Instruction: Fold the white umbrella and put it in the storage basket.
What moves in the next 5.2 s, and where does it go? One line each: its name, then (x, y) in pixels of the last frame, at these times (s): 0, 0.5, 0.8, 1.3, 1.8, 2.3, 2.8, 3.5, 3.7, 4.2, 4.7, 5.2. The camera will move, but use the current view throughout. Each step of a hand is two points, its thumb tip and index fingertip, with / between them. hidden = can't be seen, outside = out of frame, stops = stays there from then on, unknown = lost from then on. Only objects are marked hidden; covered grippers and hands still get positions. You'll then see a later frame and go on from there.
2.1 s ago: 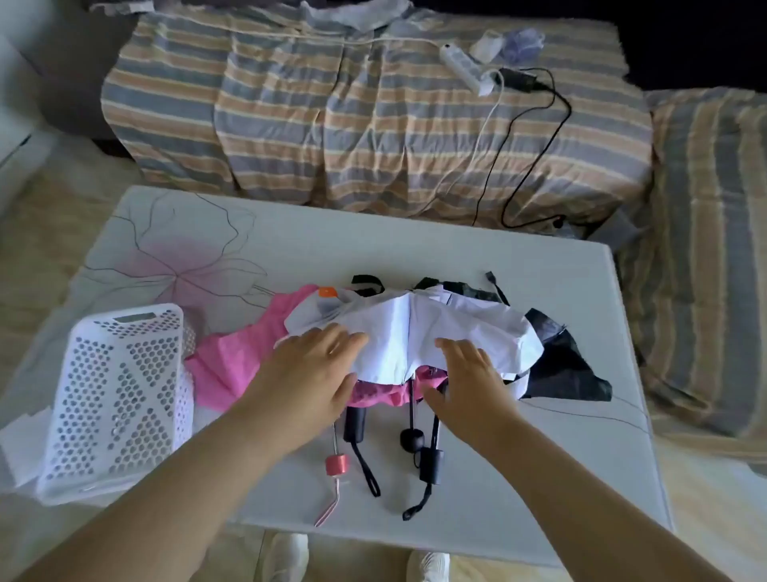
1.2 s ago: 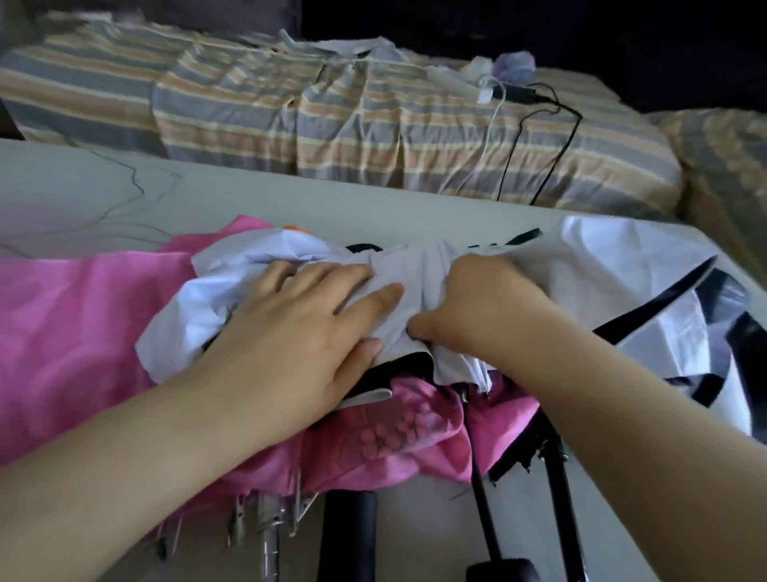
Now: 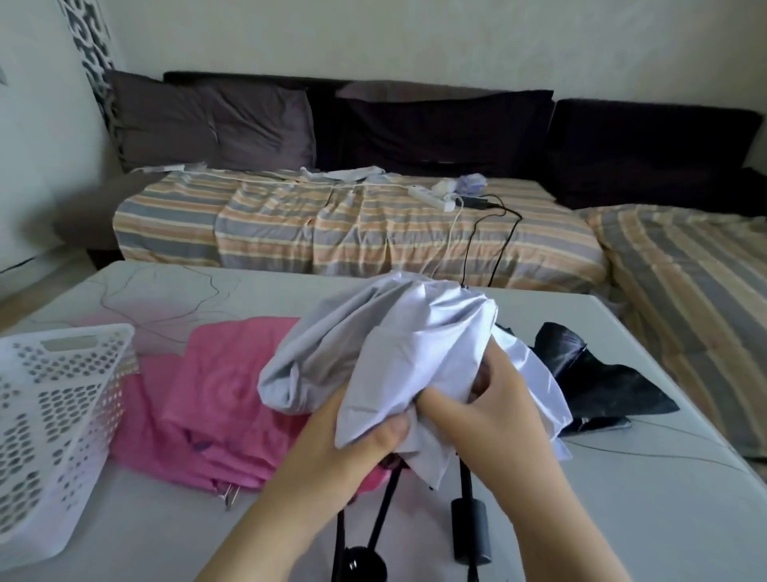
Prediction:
white folding umbrella with black lining: (413, 366) (418, 367) (423, 370) (507, 352) (459, 382) (444, 384) (424, 381) (440, 404) (442, 401) (444, 409) (538, 381) (515, 370)
left hand: (412, 425)/(406, 376) (394, 400)/(407, 387) (405, 409)/(398, 372) (329, 467)/(360, 425) (450, 417)/(419, 349) (412, 398)/(422, 382) (401, 412)/(405, 366) (448, 444)/(436, 385) (449, 439)/(418, 399) (462, 471)/(476, 430) (527, 578)/outside (492, 545)/(427, 402)
right hand: (416, 394)/(433, 355) (390, 397)/(439, 330) (398, 407)/(433, 343) (505, 365)/(558, 317) (442, 392)/(505, 322) (410, 400)/(441, 351) (409, 416)/(428, 334) (421, 418)/(450, 355) (444, 401)/(446, 351) (443, 410)/(466, 408) (547, 380)/(597, 317) (530, 372)/(610, 318)

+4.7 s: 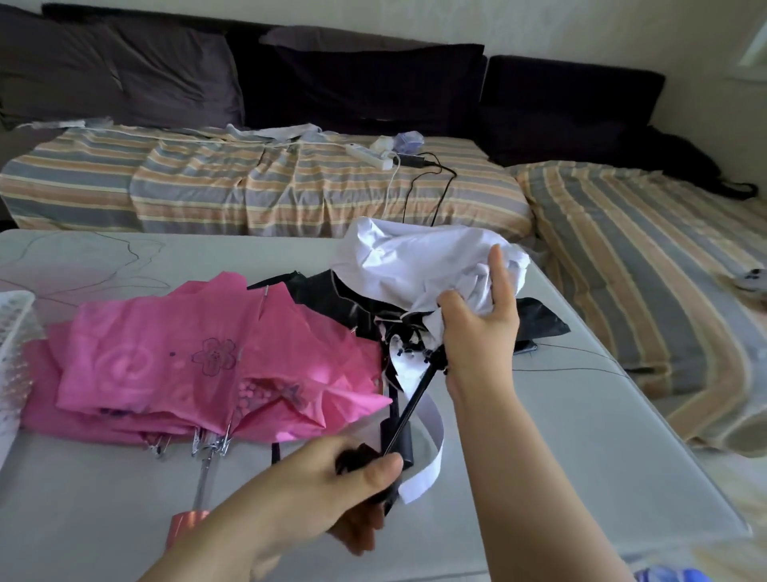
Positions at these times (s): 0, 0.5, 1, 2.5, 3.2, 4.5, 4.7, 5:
white folding umbrella with black lining: (437, 300) (419, 293) (395, 299) (380, 310) (400, 291) (406, 290) (431, 279) (427, 275)
left hand: (417, 451)/(390, 485) (400, 439)/(343, 330) (373, 444)/(364, 352) (375, 451)/(398, 368) (405, 478)/(394, 356) (402, 453)/(386, 361) (406, 475)/(380, 465) (415, 462)/(394, 439)
right hand: (449, 302)/(490, 243) (432, 294)/(496, 240) (404, 297)/(463, 239) (377, 293)/(407, 283) (410, 295)/(428, 277) (403, 311)/(444, 279) (427, 299)/(470, 271) (427, 294)/(469, 267)

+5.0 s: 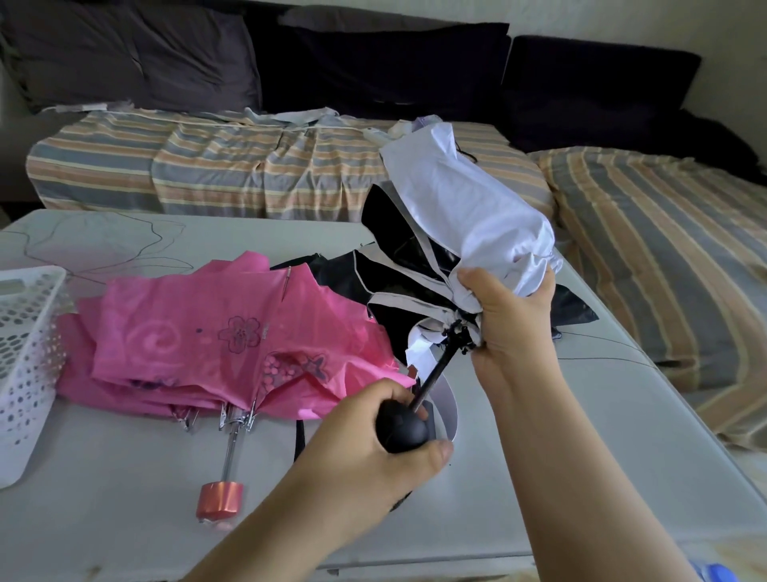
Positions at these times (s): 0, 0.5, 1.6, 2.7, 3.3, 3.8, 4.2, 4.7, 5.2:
white folding umbrella with black lining: (461, 252) (475, 246) (413, 250) (420, 254) (350, 282) (333, 294) (308, 315) (338, 329) (359, 337)
left hand: (448, 439)/(427, 416) (424, 363)/(420, 405) (436, 378)/(401, 350) (397, 373)/(354, 346) (336, 314)/(340, 324) (339, 343)/(355, 335) (264, 306)/(305, 335) (334, 328)/(326, 338) (361, 364)/(340, 367)
right hand: (458, 273)/(502, 246) (473, 264)/(523, 241) (407, 282)/(447, 259) (404, 287)/(450, 265) (367, 300)/(368, 287) (403, 325)/(381, 235) (453, 283)/(437, 256) (399, 345)/(384, 346) (391, 373)/(420, 366)

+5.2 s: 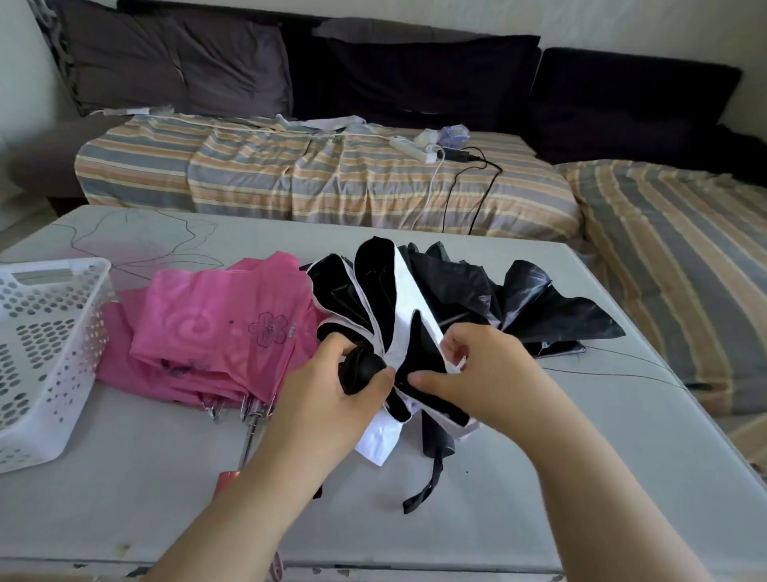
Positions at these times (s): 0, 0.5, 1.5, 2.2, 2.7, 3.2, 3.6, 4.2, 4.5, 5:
white folding umbrella with black lining: (386, 338) (402, 355) (398, 358) (407, 362) (415, 361) (422, 363) (418, 362) (410, 362) (412, 364) (408, 382)
left hand: (387, 365)/(366, 367) (379, 357)/(362, 366) (403, 340)/(367, 351) (398, 364)/(375, 330) (401, 364)/(372, 330) (420, 379)/(379, 345) (425, 381)/(378, 348) (408, 378)/(371, 352) (410, 382)/(398, 301) (408, 403)/(404, 362)
right hand: (415, 376)/(444, 371) (498, 396)/(476, 362) (445, 371)/(441, 374) (476, 360)/(483, 372) (488, 385)/(493, 397) (485, 393)/(493, 369) (405, 423)/(393, 342) (397, 443)/(381, 349) (411, 431)/(389, 390) (435, 423)/(425, 400)

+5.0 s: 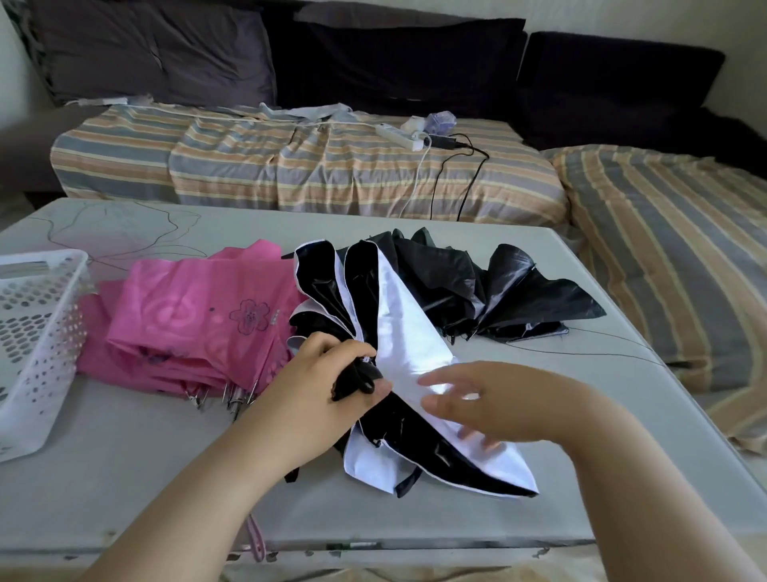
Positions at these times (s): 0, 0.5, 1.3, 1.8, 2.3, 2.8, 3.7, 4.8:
white folding umbrella with black lining: (389, 364) (379, 358) (364, 354) (362, 359) (366, 368) (367, 304) (407, 266) (429, 255)
left hand: (388, 383)/(385, 343) (386, 369)/(382, 338) (379, 379)/(371, 353) (349, 339)/(343, 337) (345, 380)/(342, 346) (345, 354)/(341, 336) (420, 382)/(394, 376) (423, 404)/(406, 374)
right hand: (416, 402)/(408, 381) (363, 448)/(349, 335) (348, 389)/(342, 363) (324, 390)/(339, 329) (368, 419)/(359, 344) (358, 306)/(446, 282) (390, 295)/(412, 284) (415, 302)/(524, 199)

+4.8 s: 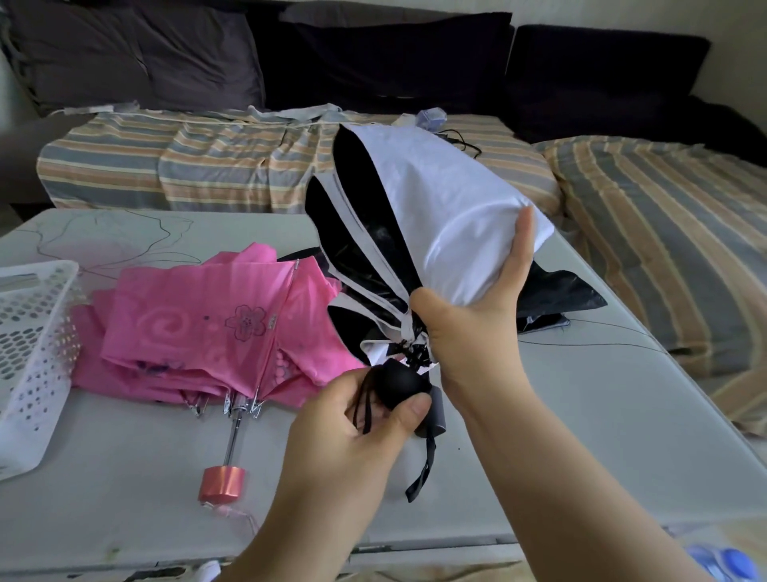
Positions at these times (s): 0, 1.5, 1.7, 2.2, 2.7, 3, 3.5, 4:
white folding umbrella with black lining: (429, 250) (423, 235) (422, 233) (370, 296) (342, 359) (356, 361) (355, 392) (374, 403)
left hand: (429, 403)/(411, 372) (418, 387)/(377, 322) (412, 386)/(366, 320) (341, 324)/(322, 317) (364, 368)/(369, 296) (396, 382)/(395, 307) (387, 404)/(394, 340) (382, 395)/(400, 289)

